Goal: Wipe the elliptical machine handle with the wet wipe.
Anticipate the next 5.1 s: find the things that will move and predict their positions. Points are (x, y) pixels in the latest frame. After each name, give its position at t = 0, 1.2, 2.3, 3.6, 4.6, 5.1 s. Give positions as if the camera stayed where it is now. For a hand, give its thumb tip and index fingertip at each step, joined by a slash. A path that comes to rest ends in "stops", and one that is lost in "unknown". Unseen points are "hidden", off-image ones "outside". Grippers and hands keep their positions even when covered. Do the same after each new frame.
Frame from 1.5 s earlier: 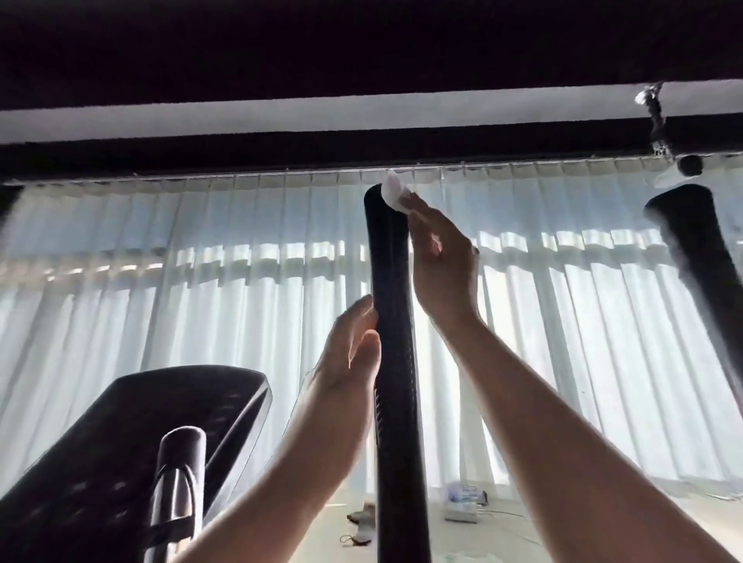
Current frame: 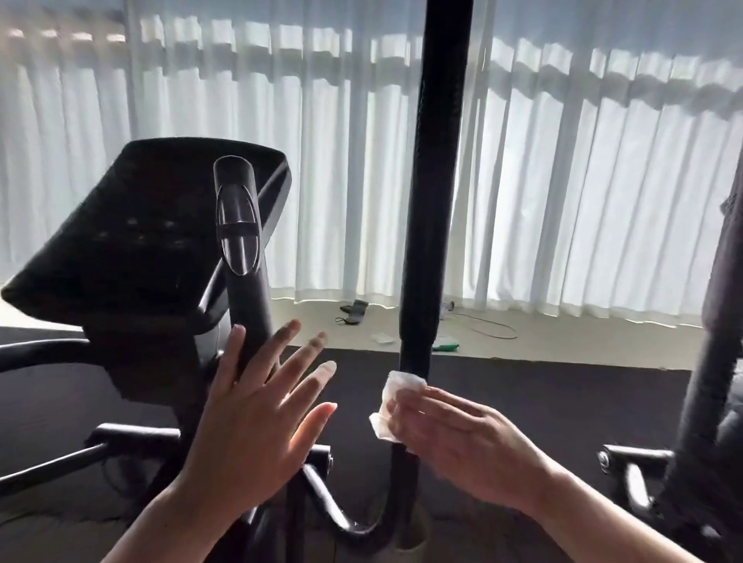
crumpled white wet wipe: (395, 403) (381, 490) (339, 503) outside (410, 425) (354, 403)
left hand: (333, 393)/(321, 368) (328, 517)/(326, 485) outside (374, 560)/(377, 539) (400, 467)/(367, 424) (275, 460)/(266, 426)
right hand: (411, 434)/(388, 417) (400, 531)/(387, 522) (331, 541)/(333, 534) outside/(389, 552) (421, 435)/(420, 422) (369, 422)/(358, 410)

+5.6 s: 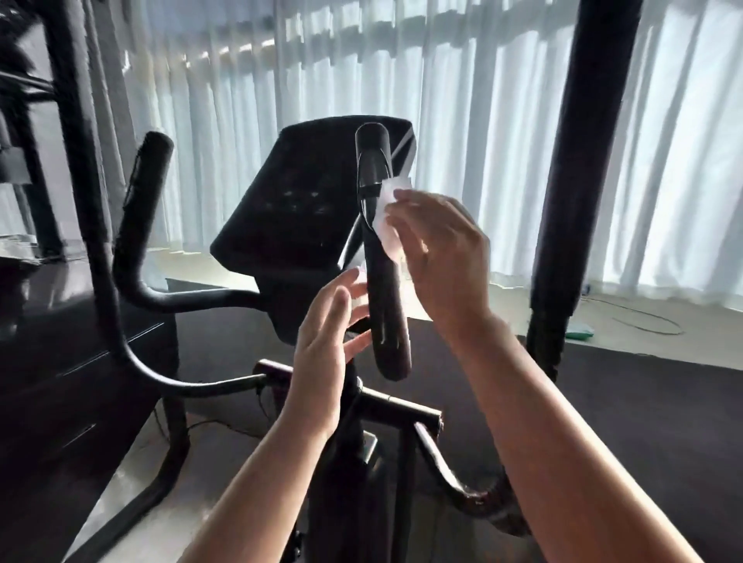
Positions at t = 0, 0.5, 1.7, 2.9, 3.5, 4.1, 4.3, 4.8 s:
crumpled white wet wipe: (390, 215) (379, 199) (385, 330) (402, 324) (487, 440) outside (588, 557) (528, 439)
left hand: (348, 293)/(371, 272) (318, 300)/(365, 284) (320, 334)/(370, 329) (357, 355)/(369, 337) (363, 371)/(382, 348) outside (579, 548)/(575, 551) (523, 436)/(521, 437)
right hand: (396, 210)/(394, 206) (385, 196)/(382, 199) (404, 344)/(398, 333) (412, 322)/(409, 316) (420, 357)/(410, 356) (589, 561)/outside (597, 553)/(577, 538) (509, 418)/(510, 422)

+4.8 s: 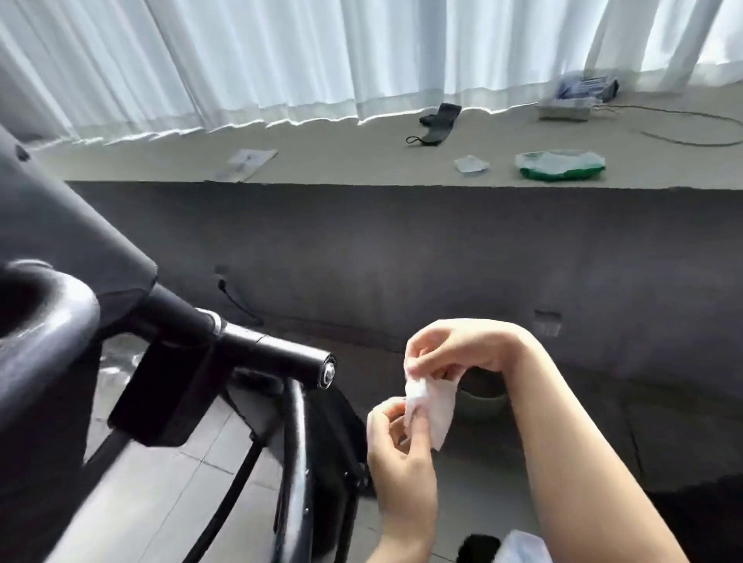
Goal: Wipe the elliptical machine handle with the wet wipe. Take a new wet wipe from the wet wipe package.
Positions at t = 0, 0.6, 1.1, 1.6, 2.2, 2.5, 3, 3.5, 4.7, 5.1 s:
crumpled white wet wipe: (430, 406) (222, 328) outside outside outside (1, 435) (139, 290) (375, 213) (463, 172) (463, 172)
folded white wet wipe: (561, 161) hidden hidden hidden hidden hidden hidden hidden (545, 173) (513, 140)
left hand: (420, 404)/(418, 405) (236, 300)/(215, 313) outside outside outside (36, 405)/outside (248, 247)/(213, 261) (375, 177)/(372, 175) (514, 165)/(514, 163) (521, 135)/(511, 129)
right hand: (404, 373)/(408, 376) (230, 268)/(235, 275) (77, 274)/(41, 284) (85, 347)/(46, 383) outside (97, 312)/(85, 340) (188, 229)/(170, 233) (378, 175)/(376, 174) (551, 172)/(551, 169) (510, 134)/(511, 135)

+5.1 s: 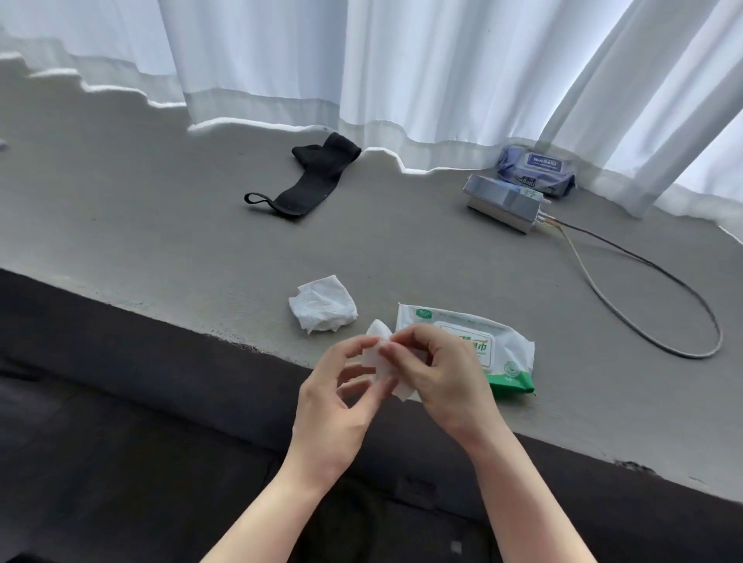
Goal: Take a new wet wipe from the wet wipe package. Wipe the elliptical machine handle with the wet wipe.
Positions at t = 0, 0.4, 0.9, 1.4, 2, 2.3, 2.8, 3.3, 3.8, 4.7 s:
folded white wet wipe: (384, 358) (122, 470) outside outside hidden hidden hidden hidden hidden hidden
left hand: (395, 375)/(381, 341) (67, 476)/(87, 476) outside outside unknown
right hand: (380, 345)/(380, 350) (123, 436)/(153, 459) outside outside unknown

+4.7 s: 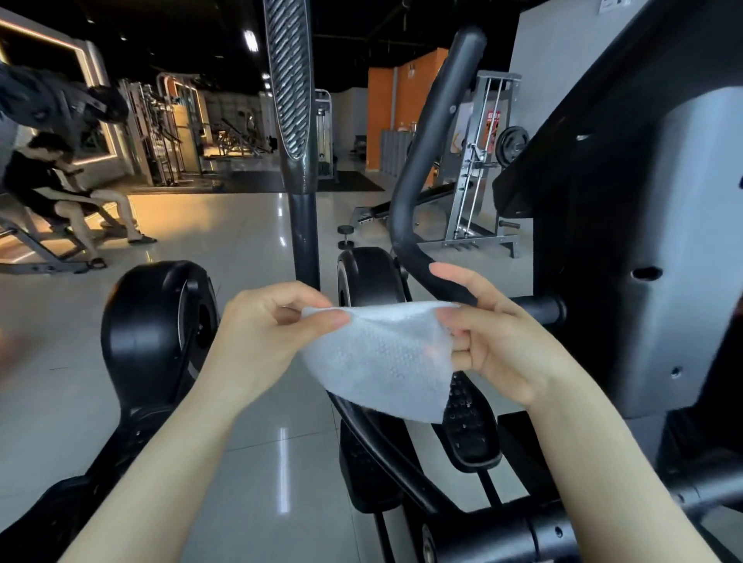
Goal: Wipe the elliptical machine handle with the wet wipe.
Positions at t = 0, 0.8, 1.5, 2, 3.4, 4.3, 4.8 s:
folded white wet wipe: (383, 358) (364, 292) (426, 152) (441, 86) (395, 223) (437, 287) (426, 244)
left hand: (363, 319)/(343, 318) (329, 244)/(316, 264) (330, 158)/(344, 144) (341, 75)/(364, 26) (294, 192)/(285, 105) (339, 315)/(352, 263) (361, 286)/(367, 243)
right hand: (430, 321)/(419, 267) (392, 257)/(369, 263) (439, 141)/(431, 110) (437, 124)/(419, 116) (394, 253)/(402, 203) (459, 294)/(420, 303) (401, 273)/(411, 249)

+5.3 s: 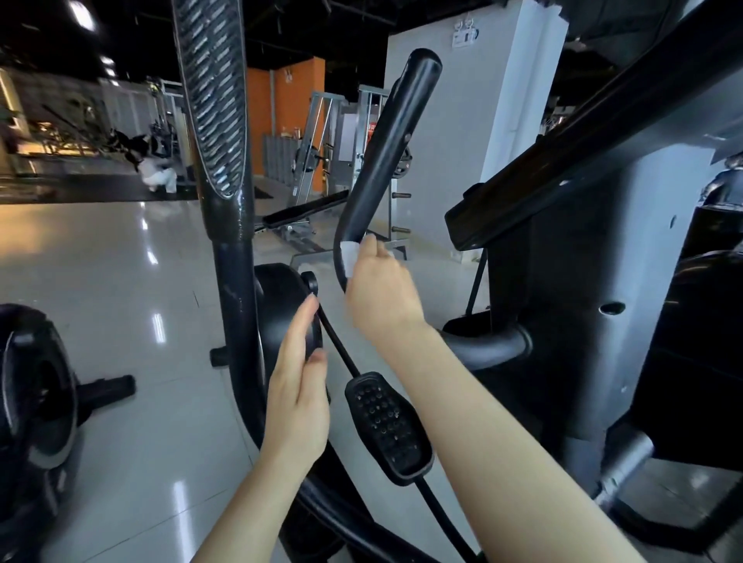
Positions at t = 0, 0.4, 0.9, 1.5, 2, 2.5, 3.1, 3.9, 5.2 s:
folded white wet wipe: (351, 257) (434, 342) (483, 340) (407, 318) (488, 340) (514, 355) (444, 396) (403, 351) (245, 186)
left hand: (317, 356)/(320, 294) (366, 339)/(376, 301) (380, 361)/(381, 315) (351, 373)/(354, 336) (409, 358)/(405, 318) (413, 364)/(409, 318) (412, 345)/(427, 321) (384, 304)/(378, 340) (90, 165)/(162, 152)
right hand: (370, 280)/(379, 230) (462, 344)/(436, 324) (496, 348)/(467, 339) (445, 339)/(406, 352) (521, 383)/(482, 367) (532, 411)/(508, 361) (459, 385)/(452, 364) (394, 339)/(371, 318) (294, 191)/(255, 152)

